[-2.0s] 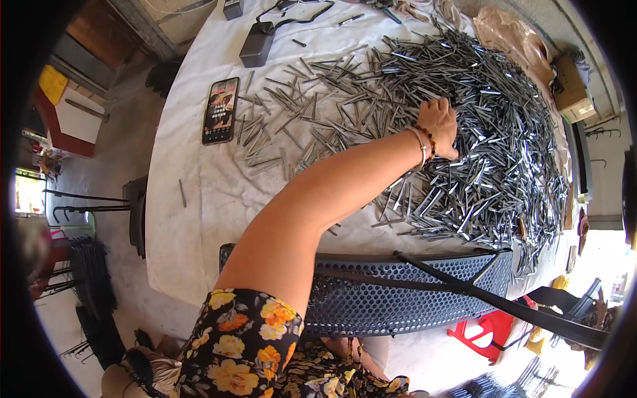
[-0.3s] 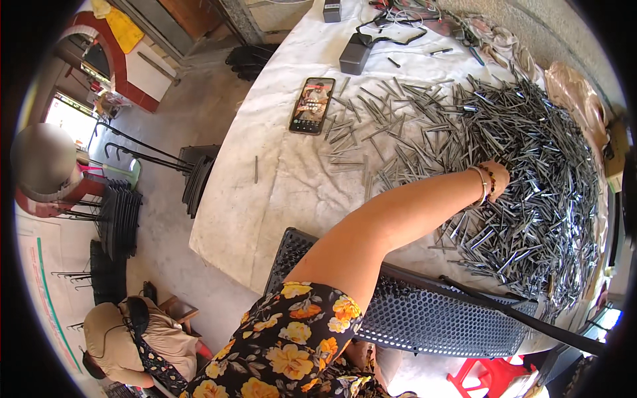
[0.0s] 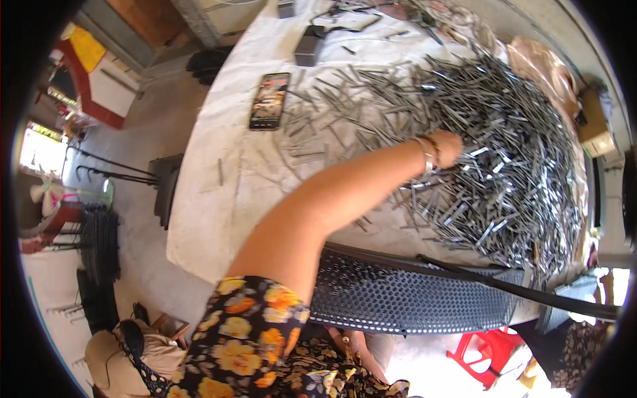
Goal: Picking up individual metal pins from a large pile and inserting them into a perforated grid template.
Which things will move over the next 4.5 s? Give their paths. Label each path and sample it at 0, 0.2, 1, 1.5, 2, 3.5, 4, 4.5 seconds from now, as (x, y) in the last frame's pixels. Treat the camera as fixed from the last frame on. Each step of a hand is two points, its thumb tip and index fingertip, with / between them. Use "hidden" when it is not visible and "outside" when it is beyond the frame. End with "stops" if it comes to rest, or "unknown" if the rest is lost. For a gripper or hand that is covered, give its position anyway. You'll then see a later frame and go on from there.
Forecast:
bundle of metal pins: hidden hidden hidden hidden (397, 154) (209, 146) (240, 150) (240, 151)
left hand: (451, 167)/(447, 156) (409, 165)/(412, 145) (391, 193)/(402, 166) (388, 182)/(392, 144) (385, 180)/(386, 157) (228, 144)/(222, 142) (249, 152)/(239, 146) (251, 147)/(251, 146)
right hand: (336, 323)/(337, 312) (327, 327)/(331, 313) (327, 323)/(330, 309) (327, 322)/(327, 313) (324, 320)/(324, 314) (331, 317)/(331, 310) stops

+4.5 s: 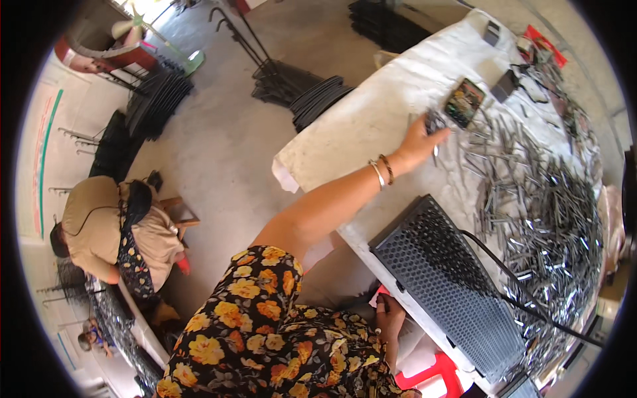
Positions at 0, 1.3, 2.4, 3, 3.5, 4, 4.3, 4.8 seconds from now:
bundle of metal pins: (434, 124) (402, 317) (419, 320) (419, 318) stops
left hand: (449, 131)/(443, 128) (409, 332)/(411, 330) (430, 329)/(430, 331) (428, 328)/(426, 330) (428, 328)/(429, 327) (426, 327)/(430, 323) stops
right hand: (381, 299)/(383, 295) (433, 304)/(430, 297) (484, 289)/(489, 283) (484, 291)/(488, 283) (478, 293)/(483, 285) (474, 289)/(483, 282) (476, 291)/(482, 284) (477, 300)/(477, 293)

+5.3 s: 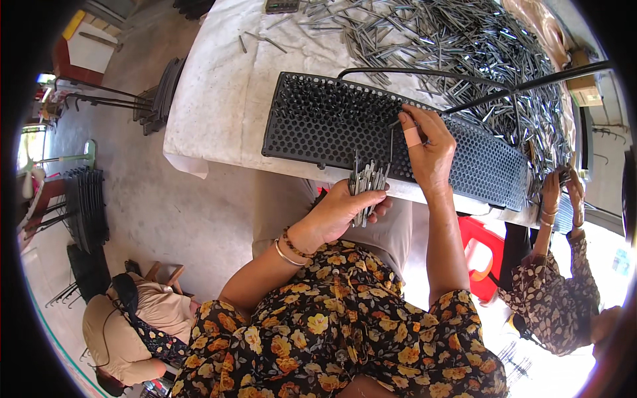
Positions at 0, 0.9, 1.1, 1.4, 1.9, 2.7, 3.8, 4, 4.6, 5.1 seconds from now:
bundle of metal pins: (366, 190) (361, 192) (359, 191) (346, 193) (333, 197) (365, 192) (374, 191) stops
metal pin: (391, 144) (373, 132) (373, 132) (373, 132) (366, 136) (439, 122) hidden hidden hidden hidden
metal pin: hidden hidden hidden hidden hidden hidden (398, 174) (422, 154) (441, 113) hidden
left hand: (381, 193)/(388, 192) (375, 194)/(381, 192) (375, 194)/(381, 191) (362, 198)/(369, 196) (346, 201)/(355, 201) (379, 197)/(385, 195) (390, 195)/(396, 194) stops
right hand: (406, 116)/(408, 107) (417, 118)/(419, 110) (407, 124)/(410, 114) (390, 135)/(388, 120) (378, 151)/(369, 135) (430, 133)/(439, 118) (403, 165)/(400, 160) (437, 138)/(432, 132) (447, 113)/(451, 104) (434, 122)/(438, 116)

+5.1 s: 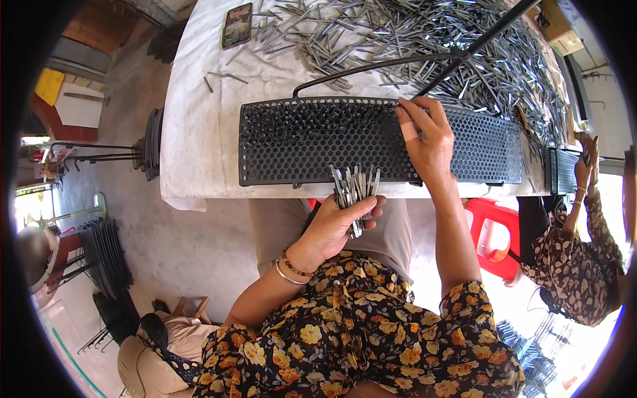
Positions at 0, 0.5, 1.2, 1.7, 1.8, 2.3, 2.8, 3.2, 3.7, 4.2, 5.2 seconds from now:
metal pin: hidden (376, 180) (399, 104) hidden hidden hidden hidden hidden hidden hidden hidden
metal pin: hidden hidden hidden (399, 151) (418, 115) hidden hidden hidden hidden hidden hidden
metal pin: hidden hidden hidden hidden hidden hidden (395, 147) (407, 107) hidden hidden hidden
right hand: (398, 115)/(401, 107) (382, 166)/(378, 163) (406, 102)/(410, 95) (410, 134)/(408, 129) (424, 111)/(424, 105) (404, 108)/(408, 102) (403, 135)/(402, 133) (412, 104)/(416, 98) (395, 119)/(400, 112) (403, 139)/(402, 134) (390, 132)/(392, 126)

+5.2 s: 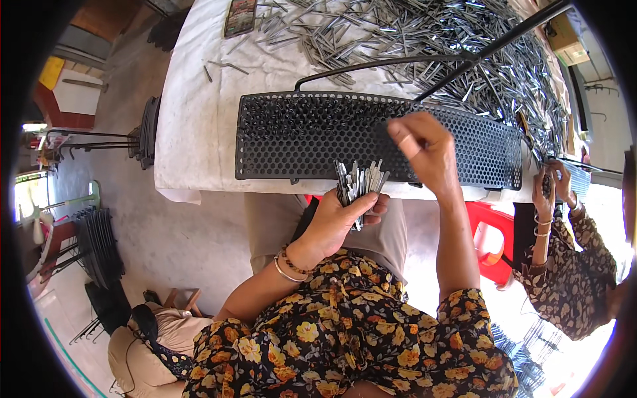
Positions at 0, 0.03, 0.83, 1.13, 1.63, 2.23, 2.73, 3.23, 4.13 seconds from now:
metal pin: hidden hidden hidden hidden hidden hidden (374, 178) (406, 110) hidden
right hand: (394, 131)/(396, 125) (386, 140)/(388, 134) (408, 97)/(409, 95) (386, 107)/(391, 101) (376, 158)/(380, 151) (402, 104)/(403, 97) (377, 168)/(377, 165) (411, 109)/(413, 103) (402, 114)/(405, 109)

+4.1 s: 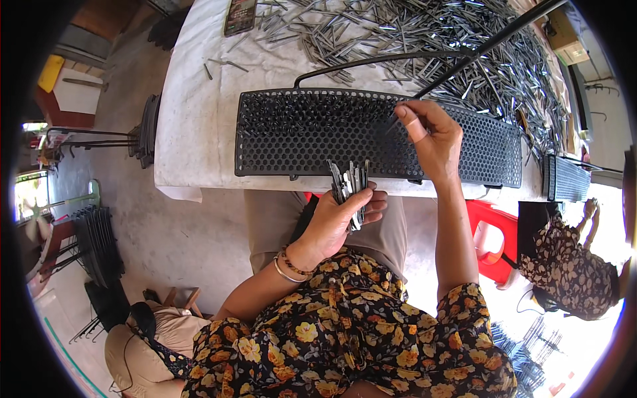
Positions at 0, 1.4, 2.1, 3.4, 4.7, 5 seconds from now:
bundle of metal pins: (350, 192) (349, 191) (346, 192) (332, 189) (318, 188) (325, 188)
metal pin: hidden hidden hidden hidden (351, 146) (358, 119)
left hand: (366, 191)/(373, 188) (364, 191)/(372, 188) (361, 190)/(370, 190) (347, 186)/(355, 179) (334, 185)/(346, 182) (339, 186)/(350, 186)
right hand: (399, 110)/(402, 105) (386, 131)/(388, 120) (388, 113)/(390, 102) (370, 134)/(367, 125) (359, 130)/(359, 126) (361, 118)/(365, 111)

